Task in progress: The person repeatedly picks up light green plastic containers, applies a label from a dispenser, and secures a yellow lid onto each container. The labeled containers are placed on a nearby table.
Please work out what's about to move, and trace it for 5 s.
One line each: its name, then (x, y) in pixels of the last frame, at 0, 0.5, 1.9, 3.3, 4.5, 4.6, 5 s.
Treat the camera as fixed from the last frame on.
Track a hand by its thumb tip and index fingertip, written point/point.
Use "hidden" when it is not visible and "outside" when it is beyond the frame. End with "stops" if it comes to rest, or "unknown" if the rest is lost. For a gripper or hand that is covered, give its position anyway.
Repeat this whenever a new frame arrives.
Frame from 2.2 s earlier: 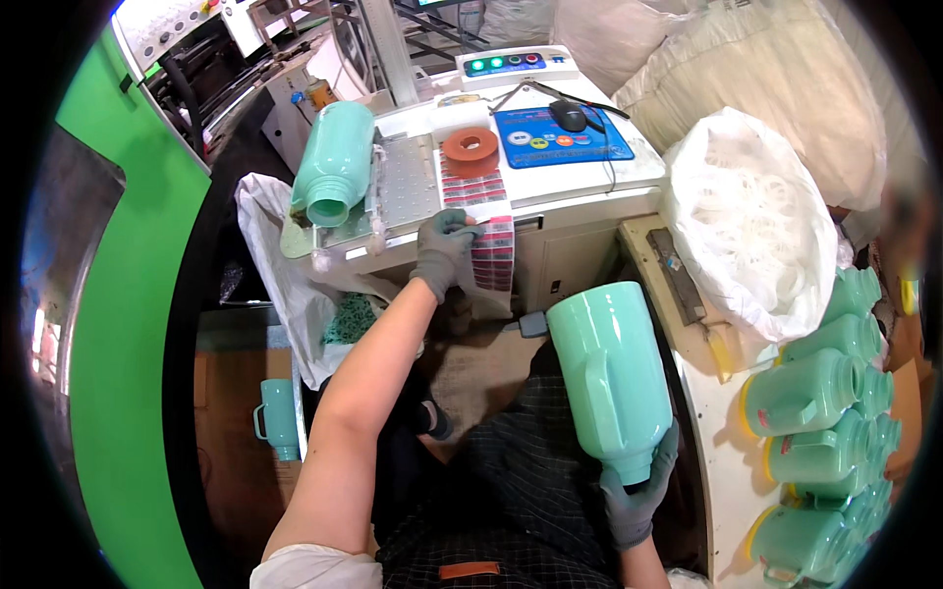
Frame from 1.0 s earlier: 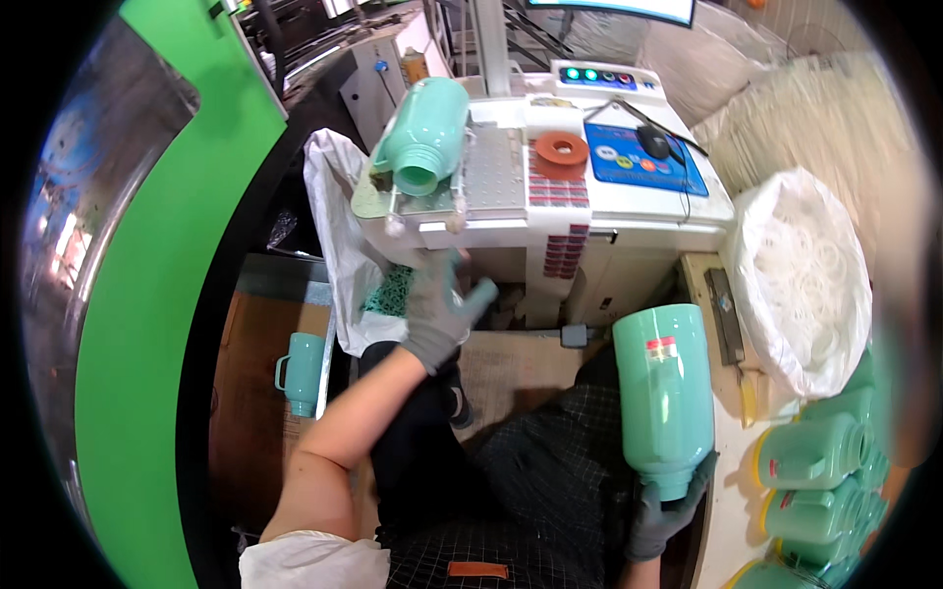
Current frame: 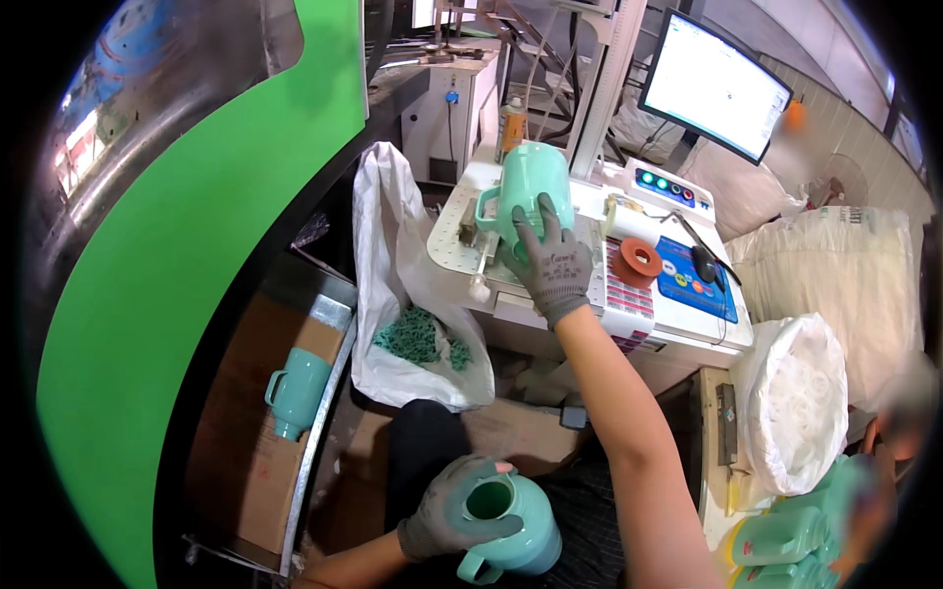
light green plastic jug: (508, 527) (527, 527) (541, 534) (551, 524) (563, 522) (563, 519) (596, 522)
yellow round lid: hidden hidden outside (651, 545) (630, 548) (629, 545) (659, 531)
left hand: (518, 528)/(508, 471) (516, 520)/(514, 472) (544, 490)/(557, 443) (444, 481)/(444, 454) (473, 461)/(493, 450) (470, 460)/(492, 446) (505, 470)/(519, 442)
right hand: (508, 257)/(519, 212) (521, 339)/(556, 284) outside (632, 578)/(655, 536) (715, 535)/(699, 497) (721, 535)/(707, 498) (670, 543)/(708, 515)

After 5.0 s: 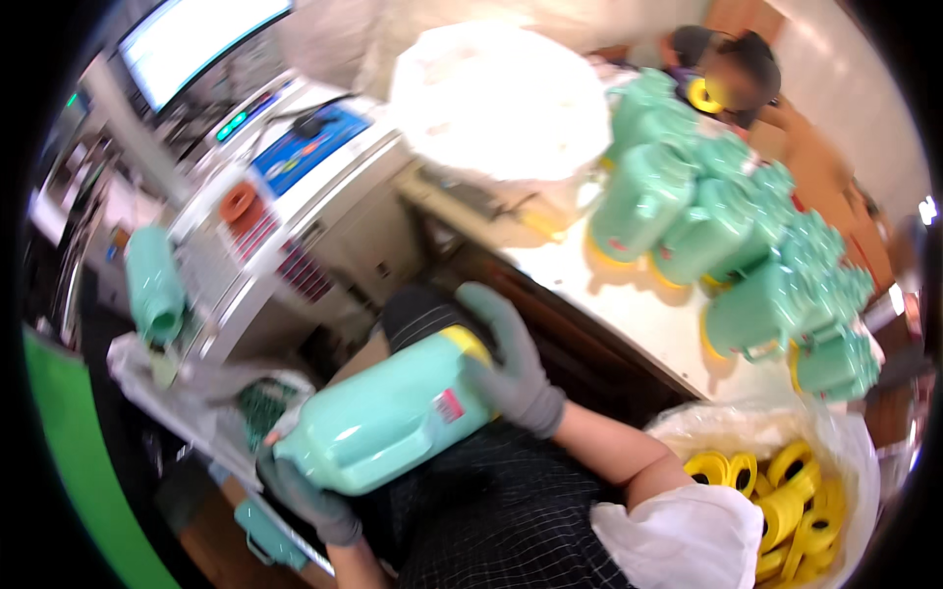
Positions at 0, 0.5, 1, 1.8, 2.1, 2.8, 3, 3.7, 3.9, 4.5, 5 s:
light green plastic jug: (383, 417) (585, 296) (699, 290) (708, 339) (708, 329) (707, 308) stops
light green plastic jug: (270, 533) (270, 533) (270, 533) (270, 533) (270, 533) (270, 533) (270, 533) (434, 428) (427, 430) (413, 455) (428, 476)
yellow round lid: (470, 348) (579, 339) (662, 328) hidden hidden (653, 341) stops
left hand: (285, 461)/(278, 430) (358, 391)/(331, 359) (402, 412)/(398, 415) (426, 427)/(419, 420) (309, 445)/(272, 447) (278, 534)/(273, 548) (251, 535)/(243, 542) (478, 476)/(435, 426) (493, 487)/(479, 437) (484, 450)/(460, 384) (489, 479)/(478, 405)
right hand: (463, 363)/(472, 298) (614, 376)/(639, 353) (679, 323)/(702, 326) (679, 322)/(732, 269) (451, 397)/(437, 341) (432, 400)/(423, 350) (387, 415)/(376, 357) (468, 442)/(457, 439) (490, 430)/(477, 422) (485, 445)/(462, 424) (476, 456)/(472, 451)

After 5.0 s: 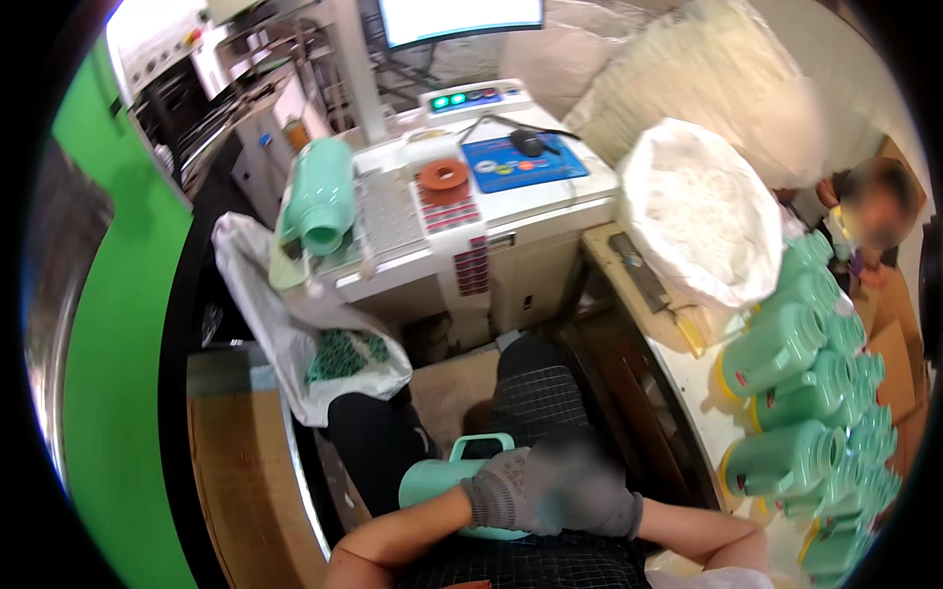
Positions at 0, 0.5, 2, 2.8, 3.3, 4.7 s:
light green plastic jug: (469, 498) (463, 511) (465, 469) (459, 475) (455, 479) (452, 479)
white plastic ring: hidden hidden (510, 354) (449, 437) hidden hidden
left hand: (552, 527)/(576, 461) (510, 555)/(522, 494) (482, 457)/(427, 381) (460, 473)/(453, 450) (442, 443)/(445, 417) (450, 429)/(437, 419)
right hand: (542, 503)/(540, 498) (466, 409)/(449, 378) (534, 339)/(517, 331) (468, 488)/(467, 451) (444, 476)/(452, 443) (438, 485)/(459, 458)

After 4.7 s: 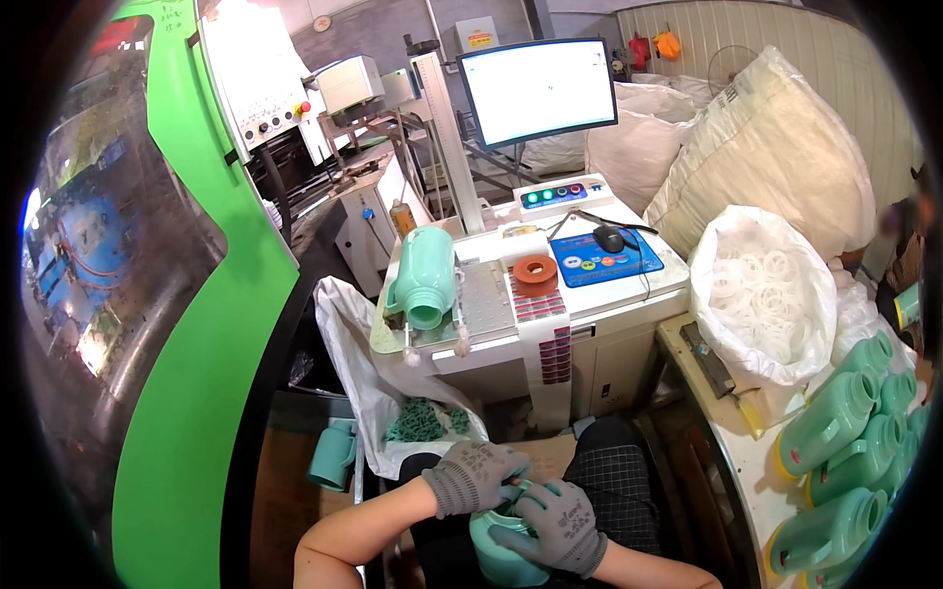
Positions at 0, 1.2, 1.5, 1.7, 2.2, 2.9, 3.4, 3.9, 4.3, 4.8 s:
light green plastic jug: (508, 542) (544, 540) (578, 542) (594, 526) (657, 451) (649, 448) (645, 452) (645, 455) (640, 455) (621, 382)
red and white barcode label: hidden hidden hidden hidden hidden (529, 346) (531, 378) (616, 423) (610, 428) (589, 342)
left hand: (517, 488)/(508, 478) (523, 504)/(532, 490) (573, 545)/(567, 516) (549, 475)/(540, 443) (555, 377)/(541, 367) (539, 349)/(533, 336) (539, 381)/(534, 375) (601, 423)/(607, 422) (584, 443)/(571, 441) (427, 324)/(443, 304)
right hand: (496, 533)/(520, 512) (573, 542)/(598, 515) (628, 551)/(646, 502) (675, 524)/(663, 507) (664, 523)/(719, 480) (642, 527)/(704, 481) (636, 534)/(701, 489) (632, 538)/(697, 492) (628, 537)/(694, 488) (643, 453)/(699, 403)

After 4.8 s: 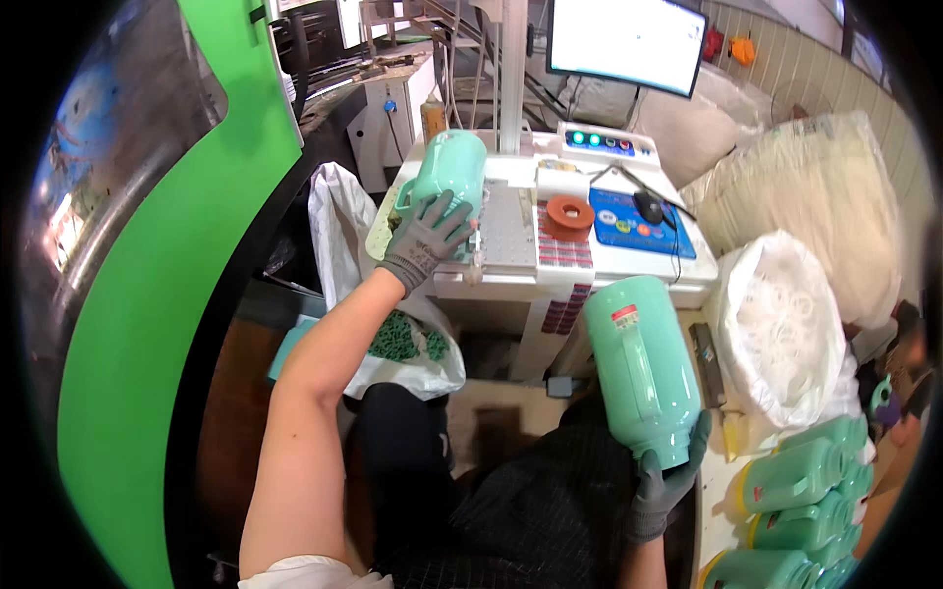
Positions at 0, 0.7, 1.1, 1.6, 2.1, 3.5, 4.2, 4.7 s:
light green plastic jug: (446, 180) (466, 485) (474, 483) (493, 493) (502, 491) (494, 487) (472, 457) (529, 459)
light green plastic jug: (759, 571) (759, 571) (759, 571) (759, 571) outside hidden hidden hidden
light green plastic jug: (644, 368) (443, 183) (460, 185) (515, 211) stops
yellow round lid: hidden hidden hidden hidden hidden outside (620, 506) (640, 500)
red and white barcode label: hidden hidden hidden hidden hidden (490, 541) (503, 475) (528, 439)
left hand: (447, 238)/(472, 221) (490, 482)/(474, 428) (481, 482)/(472, 431) (466, 449)/(474, 401) (504, 441)/(512, 407) (489, 432)/(511, 395) (388, 404)/(402, 390) (441, 425)/(469, 416)
right hand: (647, 452)/(707, 416) (440, 241)/(453, 190) (440, 246)/(466, 188) (669, 529)/(708, 512) (709, 573)/(749, 570) outside (645, 503)/(665, 495) (649, 499)/(658, 488)

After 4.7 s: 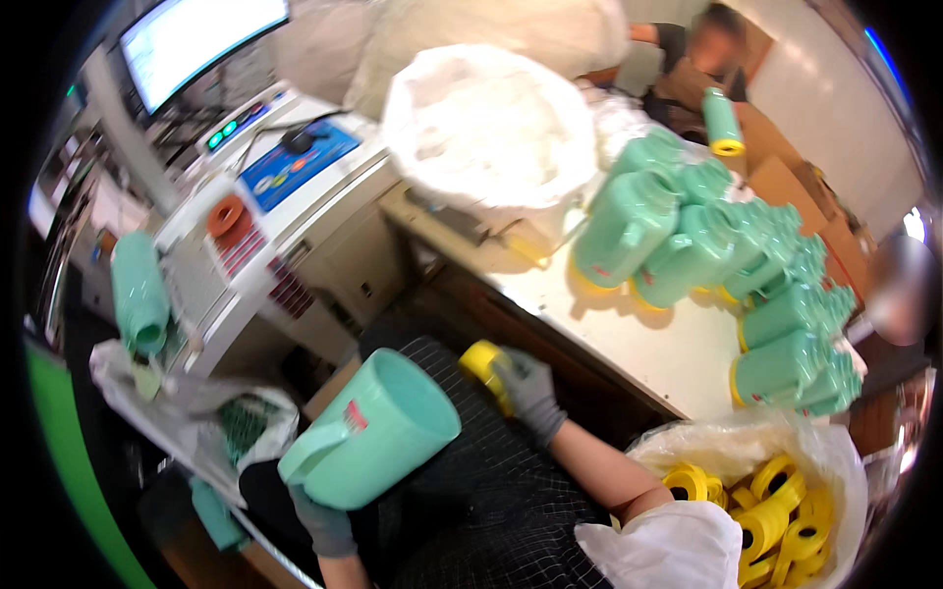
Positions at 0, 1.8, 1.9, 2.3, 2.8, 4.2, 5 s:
light green plastic jug: (373, 430) (391, 425) (403, 423) (669, 368) (801, 405) hidden hidden
light green plastic jug: (215, 512) (215, 512) (215, 512) (215, 512) (215, 512) (194, 541) (403, 478)
yellow round lid: (488, 374) (483, 376) (497, 373) (614, 410) hidden hidden hidden
red and white barcode label: (355, 417) (450, 405) (455, 406) hidden hidden hidden hidden
left hand: (290, 474)/(302, 447) (279, 465)/(277, 441) (290, 458)/(282, 432) (471, 461)/(449, 402) (433, 451)/(408, 416) (268, 524)/(249, 516) (393, 499)/(340, 421)
right hand: (492, 368)/(495, 349) (431, 498)/(414, 450) (443, 489)/(434, 440) (659, 414)/(673, 408) (731, 355)/(745, 352) (278, 496)/(260, 441) (439, 469)/(399, 429)

